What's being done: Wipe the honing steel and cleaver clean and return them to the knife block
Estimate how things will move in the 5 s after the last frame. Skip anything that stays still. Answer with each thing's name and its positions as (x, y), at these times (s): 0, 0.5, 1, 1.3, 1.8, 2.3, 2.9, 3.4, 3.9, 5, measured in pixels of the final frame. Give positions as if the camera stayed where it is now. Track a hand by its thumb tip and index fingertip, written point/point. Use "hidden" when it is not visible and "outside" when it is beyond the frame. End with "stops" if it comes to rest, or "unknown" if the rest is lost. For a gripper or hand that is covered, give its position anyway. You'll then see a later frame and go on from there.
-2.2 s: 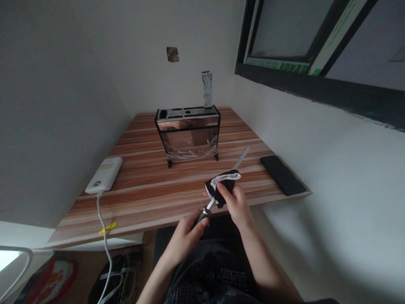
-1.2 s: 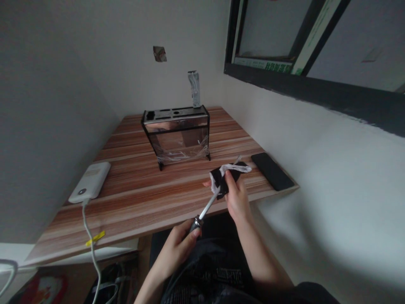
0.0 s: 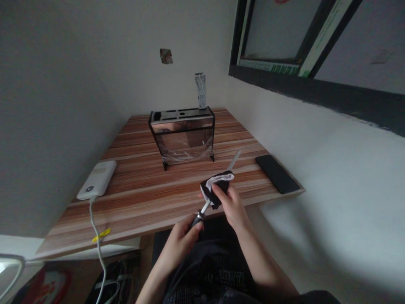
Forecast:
black-handled honing steel: (207, 205) (213, 213) (211, 211) (200, 211) (213, 175) (217, 174) (214, 210) (214, 208) (217, 172) (215, 212)
black cloth with white trim: (217, 187) (244, 175) (234, 178) (206, 193) (200, 197) (203, 195) (239, 176) (236, 176) (204, 193) (249, 178)
left hand: (203, 222)/(202, 231) (203, 235)/(198, 244) (204, 232)/(202, 240) (201, 222)/(201, 227) (200, 221)/(200, 226) (201, 220)/(201, 223) (207, 229)/(207, 232) (207, 228)/(207, 233) (203, 216)/(204, 221) (203, 232)/(202, 238)
right hand: (212, 185)/(207, 186) (244, 167)/(240, 168) (234, 171)/(226, 174) (202, 192)/(197, 193) (193, 203)/(190, 203) (198, 198)/(193, 197) (238, 170)/(233, 171) (236, 169)/(229, 171) (199, 195)/(193, 196) (250, 171)/(244, 172)

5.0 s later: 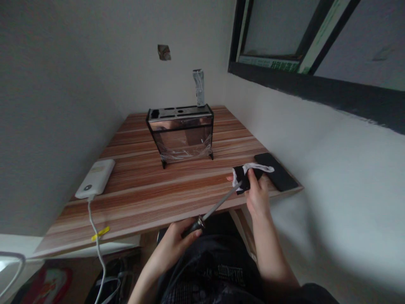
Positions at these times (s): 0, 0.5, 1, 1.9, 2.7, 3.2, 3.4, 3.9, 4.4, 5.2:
black-handled honing steel: (213, 209) (213, 206) (226, 169) (205, 208) (211, 210) (220, 174) (219, 174) (222, 174) (209, 205) (214, 208)
black cloth with white trim: (247, 176) (237, 178) (209, 189) (216, 189) (252, 177) (204, 193) (205, 193) (207, 193) (226, 185) (249, 175)
left hand: (202, 229)/(200, 235) (206, 223)/(204, 229) (206, 213)/(206, 213) (207, 216)/(207, 214) (198, 229)/(195, 237) (201, 217)/(201, 216) (200, 217)/(201, 219) (201, 218)/(203, 217) (202, 221)/(203, 224) (204, 225)/(204, 229)
right hand: (249, 169)/(243, 170) (237, 171)/(229, 174) (202, 195)/(197, 192) (209, 190)/(205, 188) (254, 170)/(247, 171) (197, 198)/(192, 196) (197, 198)/(190, 196) (200, 197)/(195, 195) (222, 182)/(218, 182) (252, 169)/(244, 168)

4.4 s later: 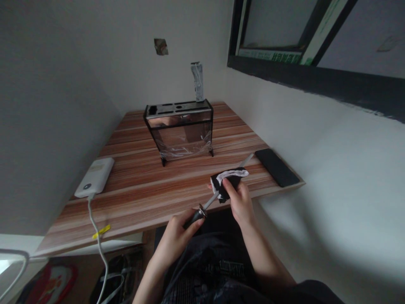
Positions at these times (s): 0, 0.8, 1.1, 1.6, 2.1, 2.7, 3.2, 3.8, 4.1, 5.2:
black-handled honing steel: (210, 202) (215, 205) (200, 205) (219, 172) (202, 206) (212, 207) (212, 205) (223, 170) (224, 171) (215, 210)
black cloth with white trim: (227, 182) (250, 171) (210, 187) (204, 191) (212, 187) (246, 174) (240, 176) (208, 187) (209, 188) (257, 174)
left hand: (203, 218)/(204, 221) (205, 222)/(205, 226) (202, 214)/(202, 217) (201, 215)/(202, 216) (202, 216)/(204, 212) (203, 227)/(204, 227) (204, 224)/(205, 225) (203, 210)/(204, 212) (204, 210)/(204, 213) (204, 229)/(204, 233)
right hand: (223, 179)/(219, 179) (254, 165)/(245, 164) (207, 187)/(202, 186) (196, 199)/(193, 196) (208, 186)/(203, 186) (247, 166)/(240, 170) (240, 169)/(231, 172) (201, 195)/(196, 190) (202, 194)/(195, 191) (259, 168)/(254, 168)

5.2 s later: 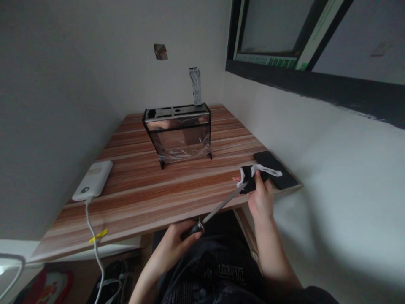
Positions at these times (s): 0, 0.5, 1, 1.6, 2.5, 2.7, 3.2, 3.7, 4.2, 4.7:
black-handled honing steel: (213, 213) (213, 208) (216, 175) (197, 207) hidden hidden (183, 178) (170, 150) (82, 26) outside
black cloth with white trim: (254, 177) (244, 177) (201, 193) (206, 193) (230, 176) (243, 171) (239, 174) (223, 179) (211, 183) (213, 184)
left hand: (203, 233)/(202, 236) (204, 227)/(206, 227) (198, 218)/(198, 223) (195, 219)/(196, 221) unknown
right hand: (257, 171)/(252, 170) (245, 172)/(237, 172) (194, 198)/(188, 196) (201, 193)/(196, 192) (230, 172)/(225, 169) (246, 167)/(239, 163) (244, 167)/(237, 162) unknown

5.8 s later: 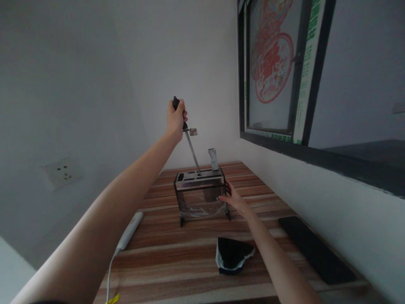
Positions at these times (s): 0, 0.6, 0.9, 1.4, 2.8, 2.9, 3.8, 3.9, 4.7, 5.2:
black-handled honing steel: (188, 137) (189, 143) (193, 149) (196, 159) (199, 174) (199, 174) (198, 169) stops
left hand: (185, 98)/(183, 105) (187, 106)/(184, 112) (192, 116)/(191, 119) (198, 131)/(198, 133) (203, 158)/(201, 158) (203, 158)/(201, 158) (190, 164)/(194, 159) (203, 194)/(210, 193) (215, 229)/(220, 233) (216, 230)/(220, 235)
right hand: (219, 198)/(221, 180) (219, 197)/(221, 181) (225, 187)/(222, 177) (226, 185)/(222, 179) (226, 186)/(222, 181) (226, 186)/(222, 181) (228, 184)/(226, 180) (233, 180)/(231, 176) (212, 167)/(210, 174) (213, 167)/(217, 173)

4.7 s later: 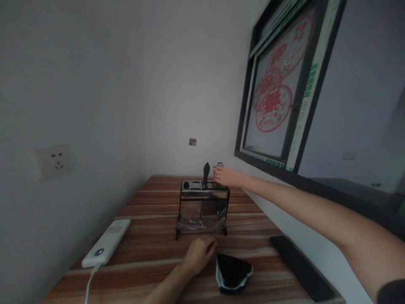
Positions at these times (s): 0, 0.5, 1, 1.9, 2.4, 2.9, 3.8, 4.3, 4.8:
black cloth with white trim: (233, 273) (233, 273) (233, 273) (233, 273) (233, 273) (237, 273) (203, 250) (220, 284) (218, 294)
steel cleaver with wrapped handle: (218, 183) (217, 183) (216, 176) (274, 158) (277, 243) (284, 246) (259, 252) (221, 245) (211, 250)
left hand: (215, 243)/(218, 248) (215, 244)/(218, 250) (216, 245)/(218, 251) (217, 248)/(219, 253) (225, 257)/(222, 249) (236, 272)/(234, 257) (199, 262)/(203, 248) outside/(240, 280) outside/(242, 301)
right hand: (218, 180)/(215, 185) (215, 179)/(219, 185) (220, 168)/(223, 170) (279, 167)/(286, 167) (272, 284)/(276, 303) (279, 282)/outside (263, 290)/outside (239, 299)/outside outside

